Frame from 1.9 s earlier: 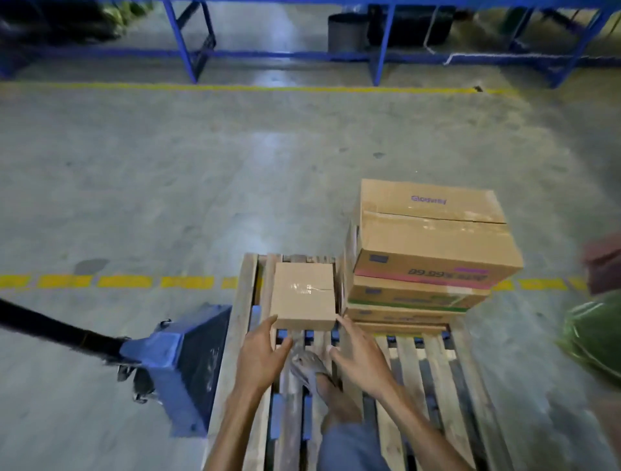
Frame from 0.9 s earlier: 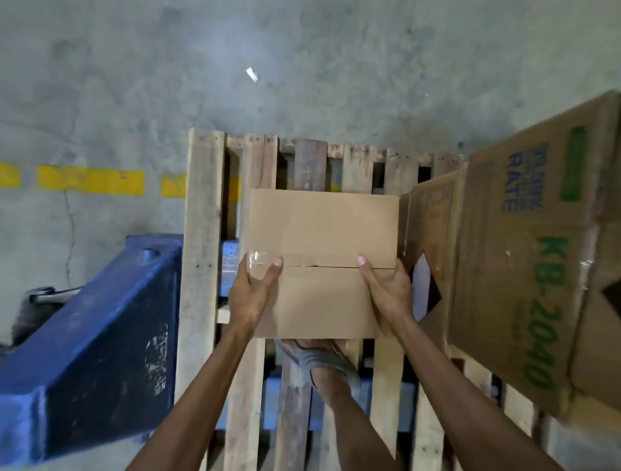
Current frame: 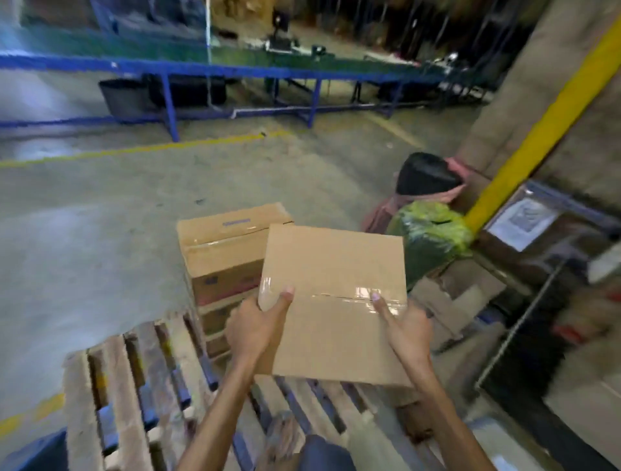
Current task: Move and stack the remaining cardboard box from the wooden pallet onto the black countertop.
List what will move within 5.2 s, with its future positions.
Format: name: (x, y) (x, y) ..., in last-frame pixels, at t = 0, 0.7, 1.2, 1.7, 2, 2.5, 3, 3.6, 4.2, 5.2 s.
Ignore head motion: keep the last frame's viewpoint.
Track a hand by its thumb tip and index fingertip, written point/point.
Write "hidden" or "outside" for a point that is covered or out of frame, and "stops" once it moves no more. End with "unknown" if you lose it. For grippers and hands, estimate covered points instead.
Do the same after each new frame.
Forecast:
small plain cardboard box: (335, 303) outside outside outside outside stops
Glodway box with pink stripe: (228, 251) (228, 251) (228, 251) (228, 251) (228, 251) (228, 251) (228, 251) (251, 240) (333, 269) outside
left hand: (291, 287)/(274, 301) outside outside outside outside (343, 219)/(317, 208) (227, 242)/(207, 244) (202, 239)/(199, 245) (262, 245)/(254, 251) outside
right hand: (374, 291)/(383, 304) outside outside outside outside (395, 232)/(399, 217) (303, 224)/(311, 218) (283, 216)/(289, 221) (390, 271)/(399, 277) outside

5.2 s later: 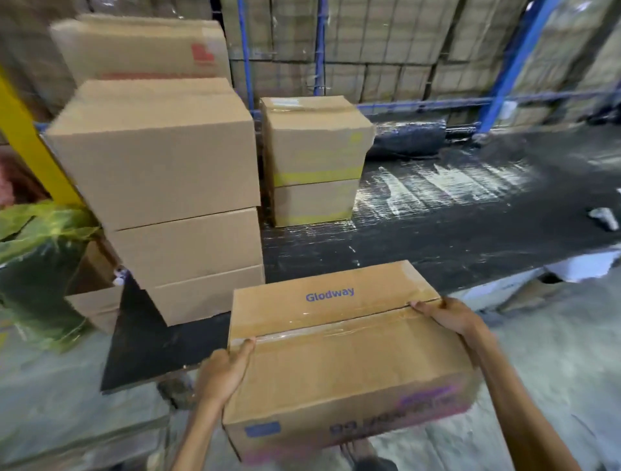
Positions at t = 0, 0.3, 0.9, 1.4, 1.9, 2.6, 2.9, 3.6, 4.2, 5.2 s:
Glodway box with pink stripe: (347, 357) (396, 263) (383, 209) (403, 211) stops
Glodway box with green stripe: outside outside outside outside outside outside outside outside outside (460, 306)
left hand: (250, 333)/(244, 367) (318, 267)/(317, 293) (317, 230)/(312, 238) (309, 291)/(297, 284) outside outside outside outside outside (373, 286)/(350, 313)
right hand: (409, 300)/(425, 306) (432, 239)/(442, 246) (406, 212)/(414, 218) (354, 263)/(355, 240) outside outside outside outside outside (561, 260)/(564, 282)

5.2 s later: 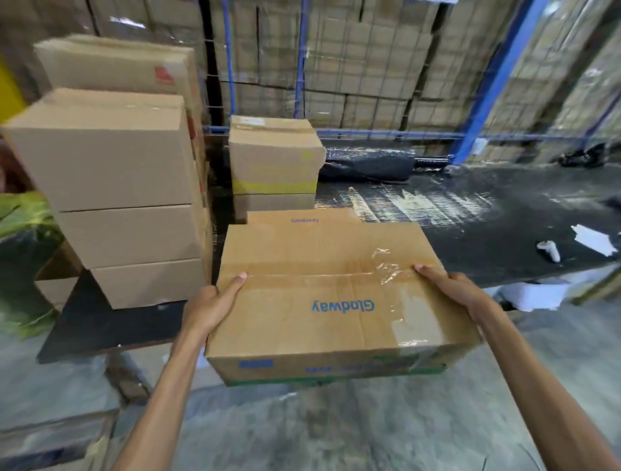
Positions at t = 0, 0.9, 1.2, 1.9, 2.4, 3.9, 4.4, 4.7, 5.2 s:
Glodway box with green stripe: (335, 299) (308, 216) (309, 212) (313, 243) stops
Glodway box with brown stripe: outside outside outside outside outside outside outside (47, 427) (352, 273)
left hand: (245, 270)/(238, 296) (258, 183)/(250, 207) (252, 188)/(242, 202) outside outside outside outside outside (243, 248)/(235, 271)
right hand: (414, 264)/(426, 286) (355, 182)/(365, 195) (355, 186)/(371, 187) (19, 447)/(8, 414) outside outside outside (143, 357)/(184, 354) (440, 227)/(452, 245)

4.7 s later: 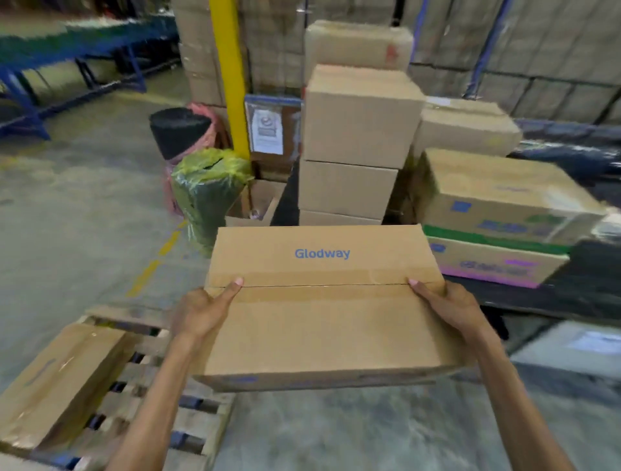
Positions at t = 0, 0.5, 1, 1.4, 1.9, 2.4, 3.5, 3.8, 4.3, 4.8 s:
Glodway box with brown stripe: (328, 303) (620, 256) (590, 141) (531, 158) (554, 141) stops
Glodway box with yellow stripe: (60, 384) (60, 384) (60, 384) (60, 384) (60, 384) (60, 384) (60, 384) (60, 384) (60, 352) (55, 280)
left hand: (242, 274)/(224, 305) (518, 207)/(499, 227) (531, 91)/(494, 108) (489, 107)/(451, 121) (546, 127)/(520, 110) (300, 320)/(263, 309) outside (8, 412)/outside outside outside
right hand: (413, 275)/(423, 285) outside outside (620, 126)/outside (599, 141)/(600, 116) (347, 281)/(325, 247) (72, 330)/(75, 315) (76, 332)/(96, 316) (75, 313)/(94, 310) (101, 239)/(131, 240)

